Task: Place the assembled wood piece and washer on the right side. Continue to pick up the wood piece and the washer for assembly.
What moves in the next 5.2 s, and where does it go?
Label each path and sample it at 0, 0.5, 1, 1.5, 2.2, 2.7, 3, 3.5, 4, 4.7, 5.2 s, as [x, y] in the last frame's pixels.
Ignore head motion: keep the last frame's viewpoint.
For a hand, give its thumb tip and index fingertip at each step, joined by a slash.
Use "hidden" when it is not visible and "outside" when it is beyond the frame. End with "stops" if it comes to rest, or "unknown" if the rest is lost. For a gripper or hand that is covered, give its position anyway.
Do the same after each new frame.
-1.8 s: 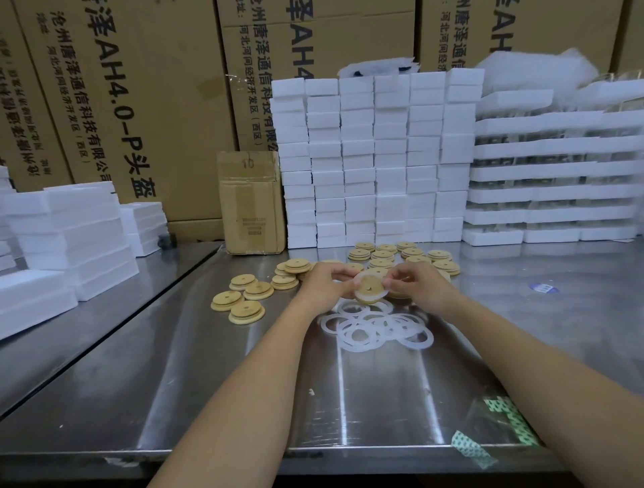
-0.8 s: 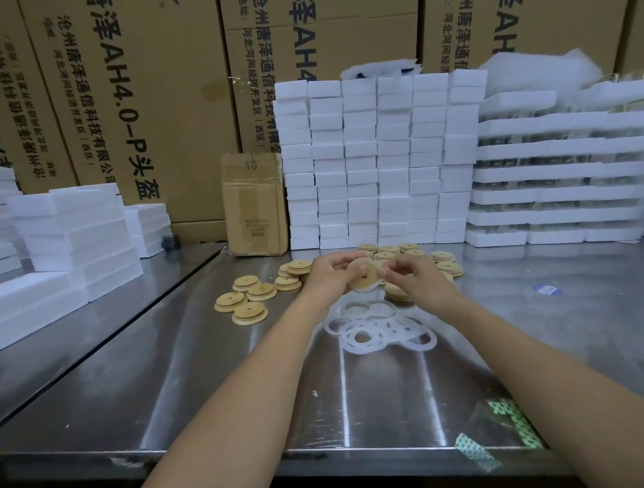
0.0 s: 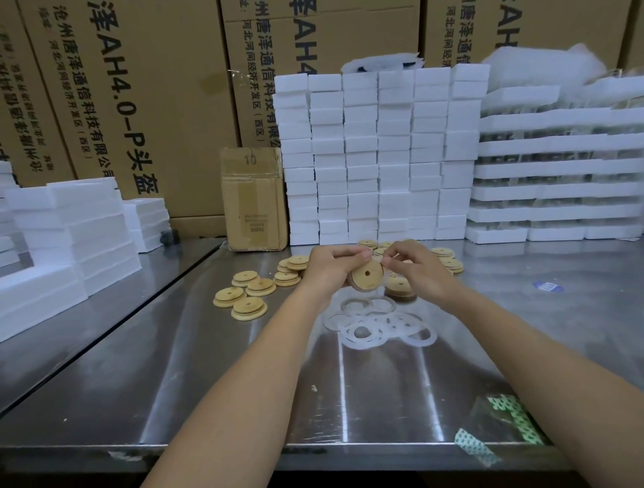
round wooden lid with hole: [249, 308] [249, 308] [249, 308] [249, 308] [249, 308] [249, 308] [255, 307] [313, 306] [322, 304] [356, 270] [371, 285]
translucent white ring washer: hidden hidden hidden hidden hidden hidden [380, 304] [381, 304] [389, 269] [367, 276] [369, 283]
left hand: [369, 254]/[369, 252] [360, 251]/[359, 247] [370, 266]/[369, 256] [362, 257]/[364, 248] [343, 253]/[347, 253] [304, 292]/[288, 276] [302, 287]/[299, 284] [322, 267]/[325, 260] [329, 301]/[318, 298] [358, 254]/[361, 264] [365, 283]/[374, 283]
right hand: [383, 258]/[385, 267] [376, 264]/[381, 273] [403, 248]/[400, 255] [383, 264]/[385, 262] [421, 281]/[414, 257] [397, 279]/[396, 281] [390, 295]/[387, 292] [383, 297]/[386, 298] [396, 257]/[396, 260] [375, 268]/[379, 273] [374, 269]/[378, 271]

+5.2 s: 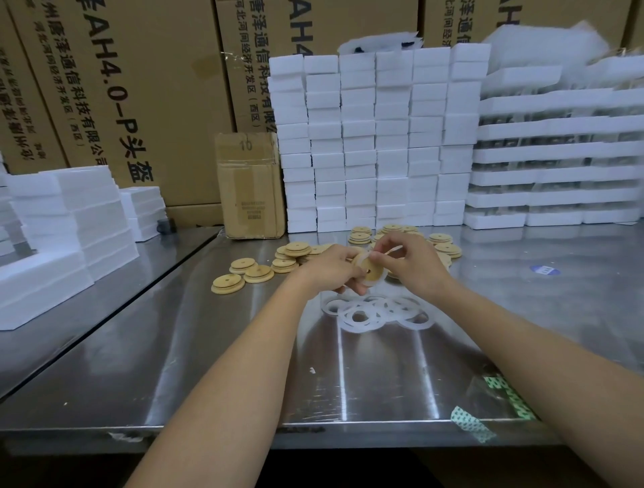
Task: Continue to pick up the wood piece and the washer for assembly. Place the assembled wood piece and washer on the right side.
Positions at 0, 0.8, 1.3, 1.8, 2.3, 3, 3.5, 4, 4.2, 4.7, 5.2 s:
round wooden lid with hole: [368, 269] [367, 274] [366, 275] [363, 250] [370, 259] [360, 251] [383, 256] [408, 254] stops
round wooden lid with hole: [227, 283] [227, 283] [227, 283] [227, 283] [227, 283] [227, 283] [227, 283] [226, 284] [229, 274] [237, 248] [246, 236]
translucent white ring washer: [367, 268] [368, 273] [366, 272] [363, 253] [370, 259] [359, 251] [382, 258] [408, 255] stops
left hand: [363, 268]/[372, 268] [356, 267]/[366, 275] [371, 263]/[370, 264] [364, 241]/[365, 237] [374, 250]/[377, 249] [366, 243]/[366, 241] [338, 238]/[342, 240] [256, 269]/[231, 273] [246, 273]/[228, 275] [225, 247]/[244, 248] [240, 217]/[252, 235]
right hand: [372, 254]/[376, 256] [383, 277]/[387, 278] [374, 255]/[379, 262] [379, 243]/[383, 255] [380, 246]/[381, 251] [397, 244]/[396, 263] [390, 246]/[393, 262] [406, 257]/[411, 241] [403, 260]/[401, 236] [372, 286]/[364, 281] [367, 292]/[369, 294]

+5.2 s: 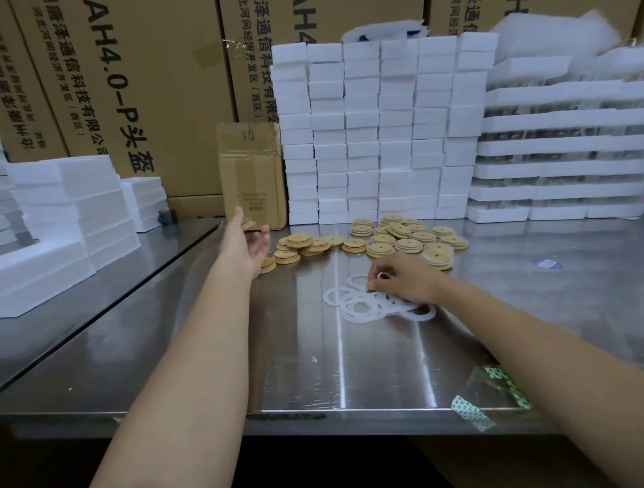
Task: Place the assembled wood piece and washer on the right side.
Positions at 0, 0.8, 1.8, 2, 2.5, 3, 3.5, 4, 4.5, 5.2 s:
round wooden lid with hole: [249, 226] [339, 250] [364, 252] [368, 255] [368, 267] [364, 269] [358, 266] [358, 254] [366, 253] [363, 249]
translucent white ring washer: [366, 287] [373, 259] [363, 246] [366, 249] [367, 263] [365, 267] [359, 268] [358, 256] [364, 253] [359, 249]
left hand: [242, 207]/[254, 226] [342, 247]/[342, 244] [363, 235]/[377, 243] [367, 239]/[375, 246] [366, 255]/[362, 250] [358, 260]/[351, 257] [352, 270]/[358, 253] [365, 245]/[363, 243] [367, 244]/[364, 241] [365, 238]/[366, 237]
right hand: [369, 283]/[371, 285] [367, 253]/[377, 258] [367, 238]/[368, 232] [374, 243]/[377, 241] [379, 254]/[383, 257] [379, 262]/[382, 266] [375, 270]/[378, 275] [375, 242]/[378, 252] [380, 256]/[383, 260] [376, 242]/[378, 255]

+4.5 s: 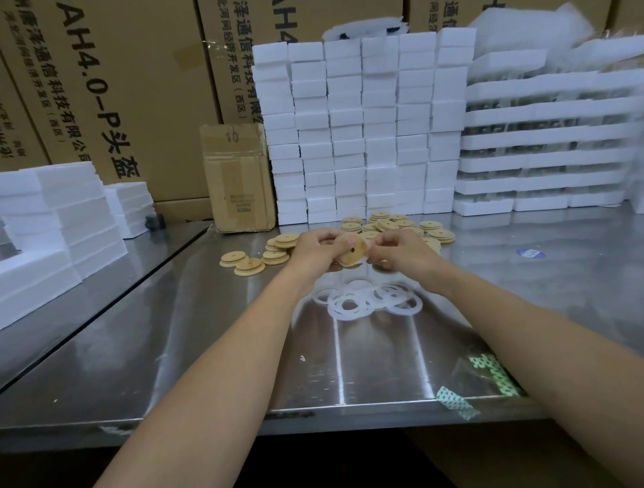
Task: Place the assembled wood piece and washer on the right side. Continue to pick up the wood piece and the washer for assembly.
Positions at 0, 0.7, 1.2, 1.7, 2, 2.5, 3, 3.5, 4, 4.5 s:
round wooden lid with hole: [351, 251] [346, 246] [332, 233] [346, 243] [383, 238] [422, 245] hidden hidden hidden hidden
round wooden lid with hole: [250, 267] [250, 267] [250, 267] [250, 267] [250, 267] [250, 267] [250, 267] [248, 267] [246, 268] [278, 264]
translucent white ring washer: [351, 251] [346, 246] [332, 233] [346, 243] [383, 240] [422, 247] hidden hidden hidden hidden
left hand: [353, 242]/[350, 239] [351, 235]/[352, 235] [335, 222]/[337, 223] [345, 227]/[343, 229] [321, 233]/[325, 233] [311, 236]/[312, 235] [311, 237]/[311, 237] [279, 268]/[268, 255] [262, 265]/[262, 258] [304, 264]/[295, 256]
right hand: [367, 253]/[370, 257] [362, 239]/[365, 252] [360, 238]/[361, 249] [361, 241]/[358, 243] [396, 229]/[399, 225] [438, 242]/[440, 249] [409, 244]/[412, 233] [398, 256]/[398, 244] [382, 258]/[387, 248] [358, 280]/[360, 282]

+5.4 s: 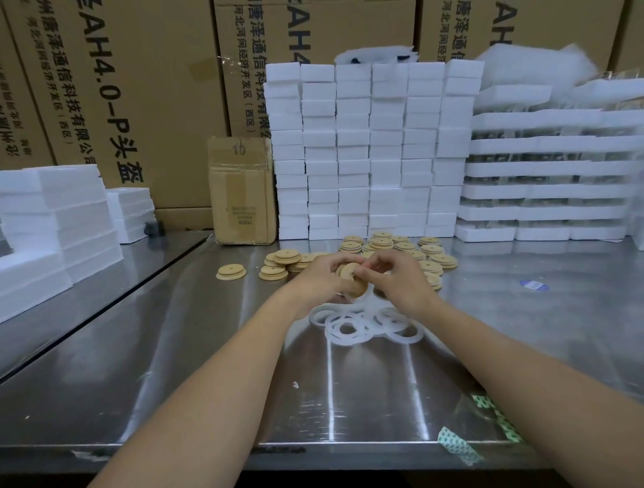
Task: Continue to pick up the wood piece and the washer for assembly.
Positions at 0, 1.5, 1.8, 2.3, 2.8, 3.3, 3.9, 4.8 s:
round wooden lid with hole: [351, 279] [350, 284] [354, 263] [347, 263] [344, 257] [342, 256] [345, 251] [386, 252]
translucent white ring washer: [352, 277] [350, 288] [354, 267] [347, 265] [345, 258] [342, 257] [344, 251] [386, 255]
left hand: [359, 289]/[369, 263] [343, 278]/[351, 271] [345, 261]/[348, 255] [352, 255]/[355, 244] [344, 248]/[343, 238] [342, 241]/[347, 246] [348, 246]/[349, 251] [356, 257]/[361, 250]
right hand: [356, 270]/[362, 274] [363, 295]/[368, 299] [367, 271]/[370, 280] [364, 253]/[365, 263] [359, 259]/[359, 271] [359, 258]/[361, 271] [361, 257]/[364, 258] [404, 252]/[403, 249]

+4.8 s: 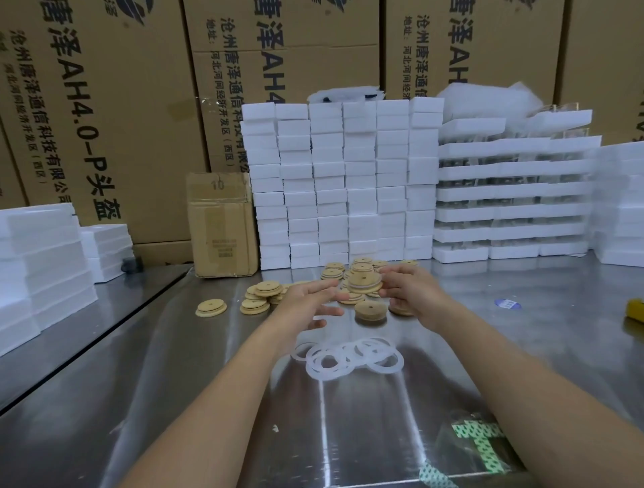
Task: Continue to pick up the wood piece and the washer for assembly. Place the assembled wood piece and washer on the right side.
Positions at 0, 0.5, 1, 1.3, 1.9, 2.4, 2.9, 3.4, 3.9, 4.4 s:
round wooden lid with hole: [364, 281] [398, 299] stops
round wooden lid with hole: [324, 291] [324, 291] [327, 292] [328, 292] [322, 272] [308, 294] [318, 297] [319, 297] [315, 291] [308, 294]
translucent white ring washer: [364, 283] [398, 301] hidden hidden hidden hidden hidden hidden hidden hidden
translucent white ring washer: hidden hidden hidden hidden [334, 351] [308, 309] [316, 298] [320, 296] [315, 290] [309, 292]
left hand: [335, 287]/[339, 280] [284, 305]/[299, 301] [330, 269]/[340, 262] [333, 289]/[331, 290] [333, 273]/[323, 258] [307, 289]/[306, 286] [313, 293]/[318, 284] [308, 293]/[312, 285] [304, 287]/[307, 278] [299, 288]/[306, 280]
right hand: [381, 279]/[380, 276] [416, 294]/[410, 294] [358, 301]/[355, 304] [354, 317]/[352, 320] [327, 346]/[324, 338] [307, 297]/[314, 300] [321, 285]/[320, 286] [332, 284]/[331, 292] [332, 287]/[331, 291] [324, 289]/[323, 297]

